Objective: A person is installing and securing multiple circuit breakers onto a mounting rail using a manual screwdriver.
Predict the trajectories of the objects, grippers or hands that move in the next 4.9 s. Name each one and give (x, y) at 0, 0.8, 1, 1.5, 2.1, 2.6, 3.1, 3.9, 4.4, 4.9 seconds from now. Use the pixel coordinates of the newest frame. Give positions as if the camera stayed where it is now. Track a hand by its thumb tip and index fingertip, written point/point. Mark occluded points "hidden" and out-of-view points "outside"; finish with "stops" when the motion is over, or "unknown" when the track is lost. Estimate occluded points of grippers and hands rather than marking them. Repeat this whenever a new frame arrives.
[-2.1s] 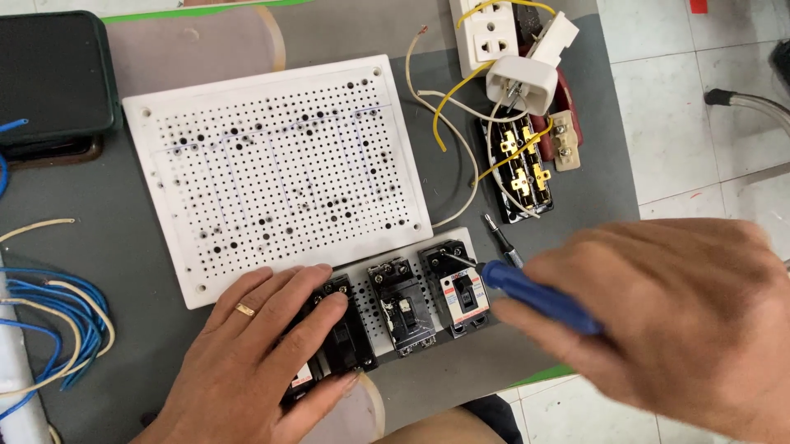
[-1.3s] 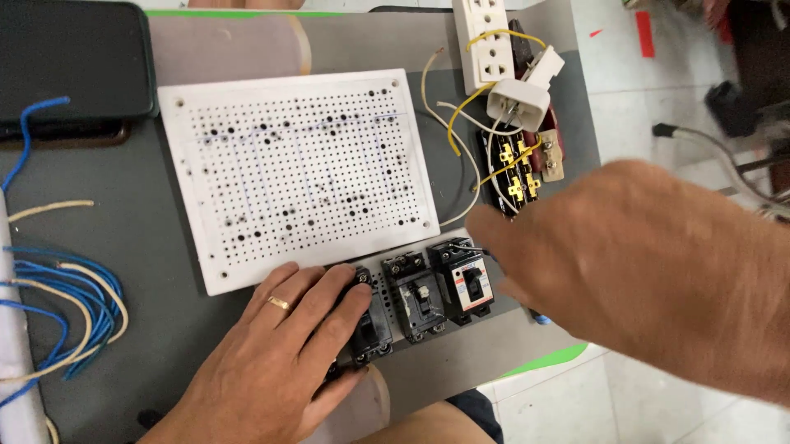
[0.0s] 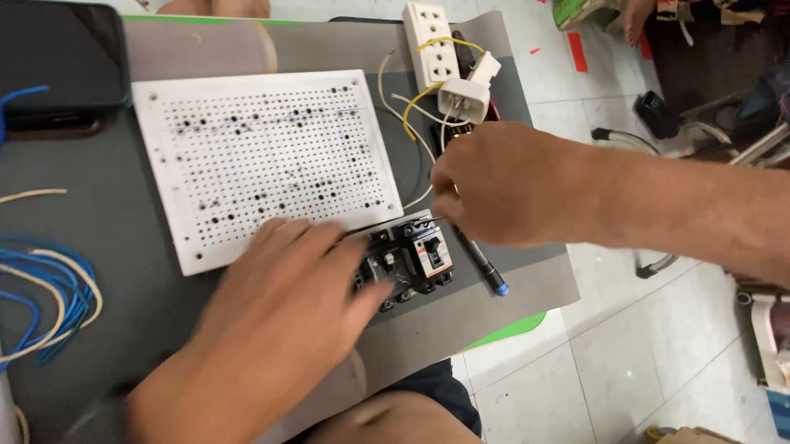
blue-handled screwdriver: (439, 218) (459, 216) (444, 226) (461, 216) (455, 224) (450, 230) (435, 224) (468, 225) (458, 229) (450, 230)
left hand: (391, 299)/(366, 258) (417, 222)/(401, 246) (418, 223)/(391, 245) (400, 236)/(427, 249) (453, 222)/(431, 235) (351, 247)/(349, 253) (310, 407)/(299, 296) (307, 376)/(303, 296) (309, 379)/(305, 301) (318, 375)/(308, 299)
right hand: (445, 205)/(476, 221) (465, 216)/(499, 220) (498, 223)/(503, 245) (466, 220)/(485, 219) (465, 222)/(505, 235) (490, 225)/(494, 237) (496, 224)/(493, 235) (473, 233)/(498, 241) (472, 241)/(487, 238) (476, 232)/(487, 241)

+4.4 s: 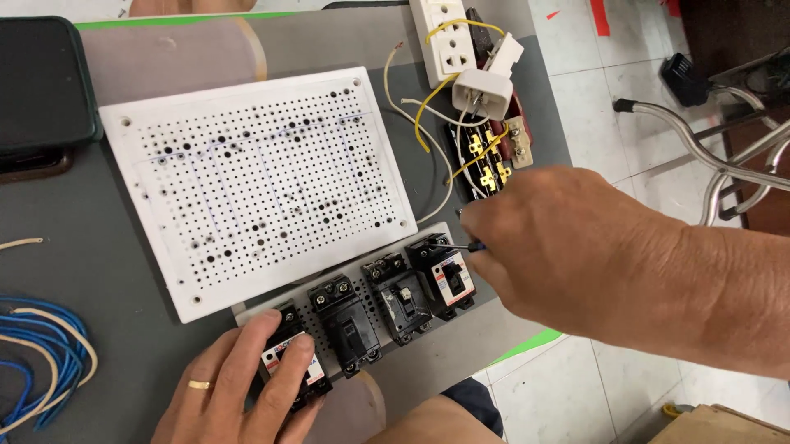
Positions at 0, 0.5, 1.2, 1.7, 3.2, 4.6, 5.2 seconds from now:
blue-handled screwdriver: (475, 247) (467, 250) (455, 247) (430, 267) (426, 267) (416, 296) (407, 294)
left hand: (318, 409)/(308, 336) (327, 406)/(311, 336) (329, 408)/(314, 337) (331, 408)/(320, 345) (318, 388)/(313, 347) (322, 396)/(319, 349) (321, 393)/(321, 344)
right hand: (491, 262)/(507, 257) (496, 253)/(508, 262) (528, 247)/(503, 264) (462, 260)/(500, 286) (445, 280)/(478, 287) (459, 278)/(438, 305) (436, 292)/(436, 321)

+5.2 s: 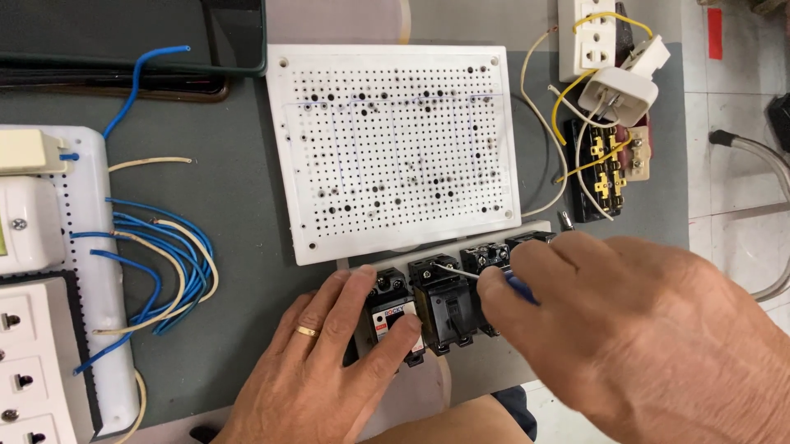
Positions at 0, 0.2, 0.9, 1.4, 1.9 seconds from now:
blue-handled screwdriver: (515, 285) (468, 276) (488, 285) (455, 289) (405, 289)
left hand: (399, 362)/(413, 315) (392, 357)/(407, 310) (397, 390)/(368, 291) (381, 365)/(370, 315) (380, 361)/(370, 312)
right hand: (551, 289)/(542, 318) (515, 313)/(529, 314) (517, 293)/(552, 329) (493, 274)/(486, 300) (439, 324)/(478, 343)

